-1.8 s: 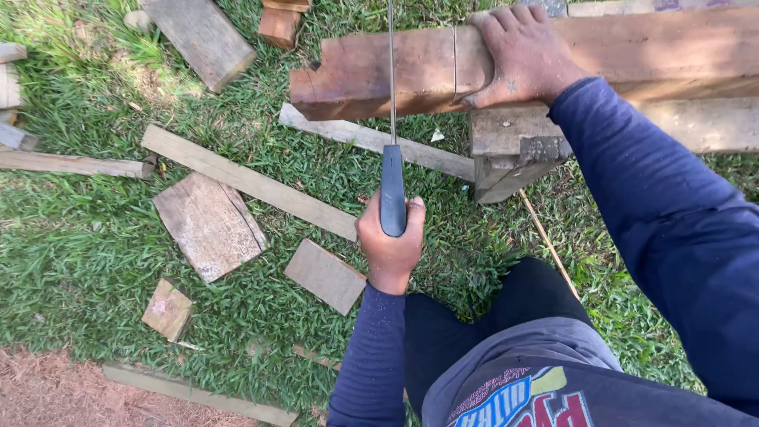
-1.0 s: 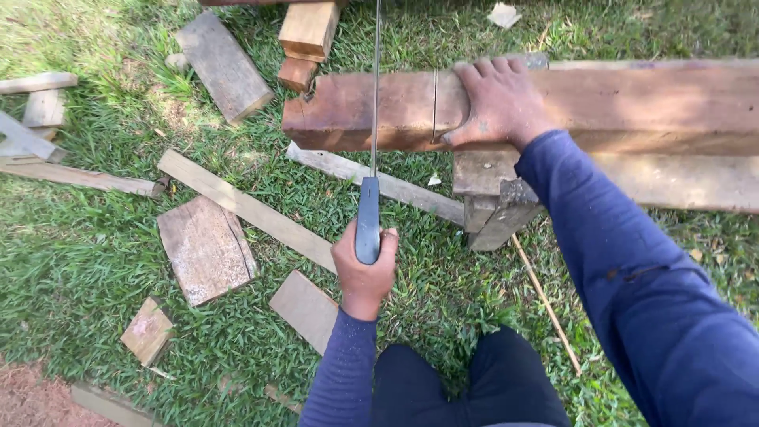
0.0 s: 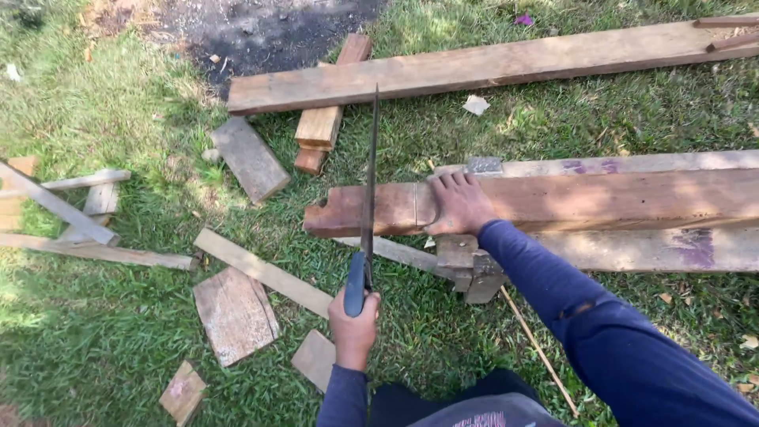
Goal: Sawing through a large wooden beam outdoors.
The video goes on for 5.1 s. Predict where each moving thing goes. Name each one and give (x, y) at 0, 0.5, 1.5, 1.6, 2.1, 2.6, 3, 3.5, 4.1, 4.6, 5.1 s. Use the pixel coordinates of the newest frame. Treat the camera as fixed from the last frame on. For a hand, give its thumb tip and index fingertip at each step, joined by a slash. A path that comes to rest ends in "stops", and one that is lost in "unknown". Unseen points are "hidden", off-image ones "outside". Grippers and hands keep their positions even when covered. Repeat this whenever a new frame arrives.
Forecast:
hand saw with dark blue handle: (368, 219) (371, 207) (412, 249) (412, 252) (414, 255) (411, 291) (424, 208) (417, 278) (425, 200) (424, 263) (424, 206)
left hand: (376, 294)/(368, 298) (382, 286)/(373, 289) (426, 328)/(417, 331) (426, 329)/(417, 334) (427, 334)/(419, 338) (420, 388)/(407, 398) (430, 288)/(422, 295) (425, 375)/(415, 378) (434, 283)/(426, 285) (434, 351)/(425, 358) (433, 292)/(426, 296)
right hand: (425, 234)/(434, 174) (426, 231)/(435, 177) (435, 182)/(437, 172) (434, 182)/(438, 171) (434, 175)/(446, 173) (439, 169)/(449, 172) stops

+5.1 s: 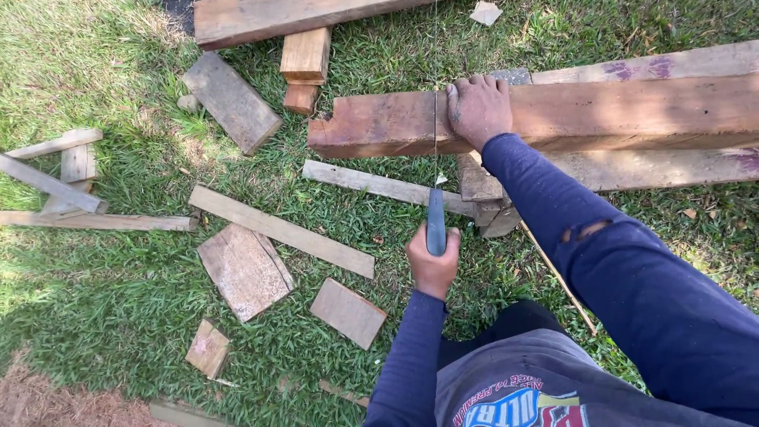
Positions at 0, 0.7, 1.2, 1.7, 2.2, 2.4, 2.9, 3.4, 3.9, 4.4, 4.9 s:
hand saw with dark blue handle: (435, 136) (438, 125) (435, 228) (438, 119) (437, 146) (438, 114) (436, 224) (440, 105) (437, 159) (437, 162) (441, 113)
left hand: (453, 229)/(444, 234) (453, 214)/(443, 218) (452, 323)/(442, 329) (455, 210)/(446, 217) (453, 242)/(443, 249) (452, 207)/(445, 204) (450, 316)/(441, 320) (453, 200)/(445, 205) (450, 255)/(444, 257) (449, 255)/(442, 258) (453, 206)/(444, 210)

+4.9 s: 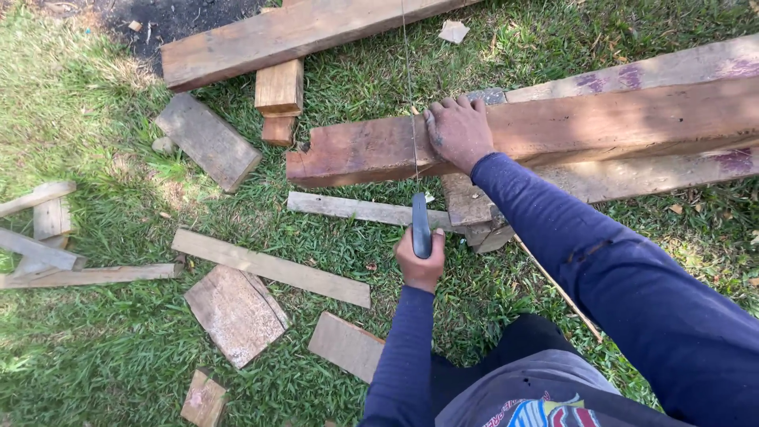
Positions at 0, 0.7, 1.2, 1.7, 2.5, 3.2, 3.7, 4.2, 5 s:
hand saw with dark blue handle: (415, 142) (412, 131) (421, 239) (407, 147) (411, 141) (423, 240) (401, 255) (407, 245) (401, 246)
large reddish wooden beam with notched end: (546, 132) (544, 128) (545, 133) (540, 135) (559, 120) (514, 130) (508, 124) (516, 111) (509, 107)
left hand: (439, 232)/(430, 237) (438, 216)/(428, 221) (447, 326)/(439, 330) (428, 236)/(420, 242) (443, 225)/(433, 233) (465, 356)/(452, 364) (448, 363)/(437, 369) (446, 351)/(436, 356) (444, 352)/(437, 360)
right hand: (425, 118)/(435, 118) (425, 119)/(435, 121) (428, 116)/(436, 119) (431, 129)/(433, 102) (466, 167)/(432, 109) (465, 160)/(432, 112) (463, 146)/(435, 106) (467, 113)/(490, 92) (471, 143)/(469, 79)

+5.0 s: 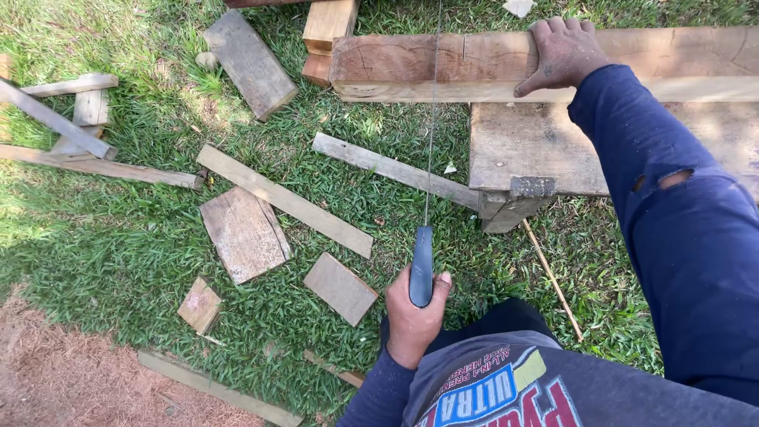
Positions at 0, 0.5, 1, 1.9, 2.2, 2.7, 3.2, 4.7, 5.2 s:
hand saw with dark blue handle: (429, 166) (429, 201) (426, 192) (445, 163) (449, 185) (453, 183) (458, 189) (450, 183) (451, 181)
large reddish wooden beam with notched end: (569, 66) (583, 80) (604, 86) (608, 99) (606, 99) (599, 96) (602, 105) (596, 102) (591, 109)
left hand: (446, 275)/(437, 283) (446, 304)/(435, 310) (438, 293)/(428, 299) (454, 269)/(441, 275) (458, 278)/(446, 282) (467, 270)/(455, 276) (471, 284)/(459, 289) (457, 276)/(445, 281) (458, 275)/(444, 281)
right hand: (519, 98)/(536, 29) (531, 113)/(534, 51) (524, 120)/(536, 61) (521, 114)/(539, 62) (527, 103)/(540, 64) (505, 125)/(530, 63) (517, 115)/(515, 72) (496, 131)/(512, 64) (506, 119)/(508, 68)

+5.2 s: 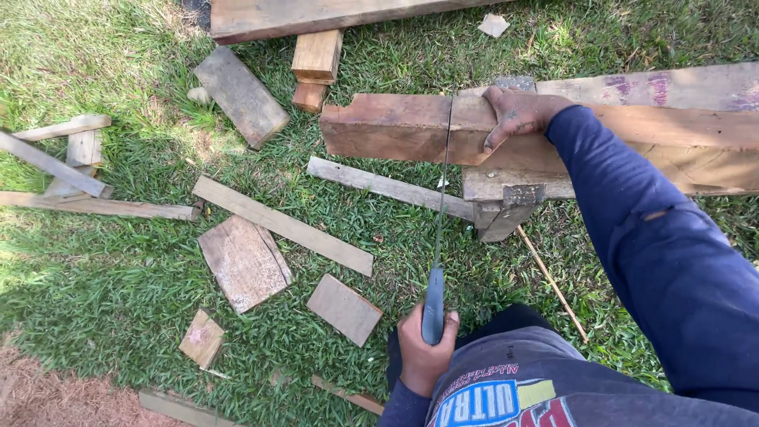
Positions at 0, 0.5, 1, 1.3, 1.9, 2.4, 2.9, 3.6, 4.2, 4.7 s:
hand saw with dark blue handle: (441, 219) (443, 174) (444, 179) (456, 167) (448, 182) (445, 212) (458, 113) (453, 200) (443, 232) (457, 136)
large reddish wooden beam with notched end: (569, 140) (580, 139) (576, 139) (580, 130) (576, 138) (577, 139) (589, 135) (591, 127) (581, 132) (588, 135)
left hand: (454, 313)/(441, 319) (453, 242)/(441, 247) (457, 254)/(444, 258) (478, 244)/(466, 252) (464, 252)/(451, 260) (454, 297)/(442, 305) (464, 202)/(453, 208) (464, 287)/(454, 292) (453, 340)/(442, 344) (465, 230)/(455, 237)
right hand: (490, 152)/(488, 101) (489, 153)/(488, 101) (491, 151)/(487, 99) (492, 158)/(482, 102) (477, 170)/(486, 108) (485, 156)/(492, 101) stops

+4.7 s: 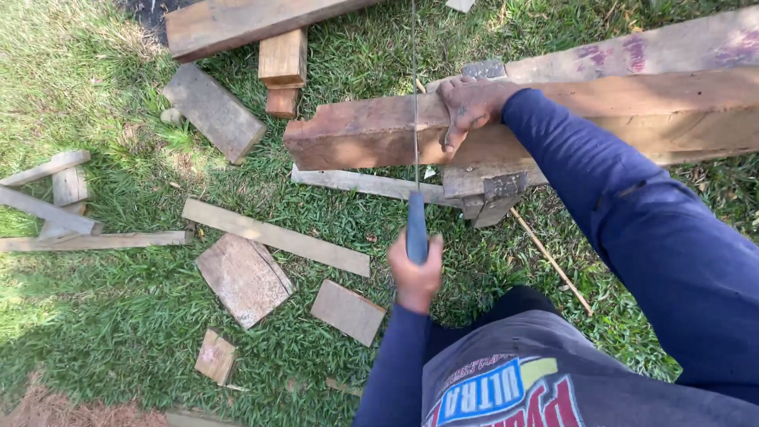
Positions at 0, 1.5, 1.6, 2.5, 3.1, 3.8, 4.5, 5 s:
hand saw with dark blue handle: (416, 142) (417, 185) (416, 128) (422, 222) (423, 234) (423, 117) (414, 162) (419, 176)
left hand: (438, 235)/(428, 243) (425, 289)/(406, 257) (422, 220)/(407, 198) (432, 317)/(411, 282) (432, 345)/(412, 306) (435, 212)/(416, 183) (418, 265)/(402, 235) (427, 277)/(409, 246)

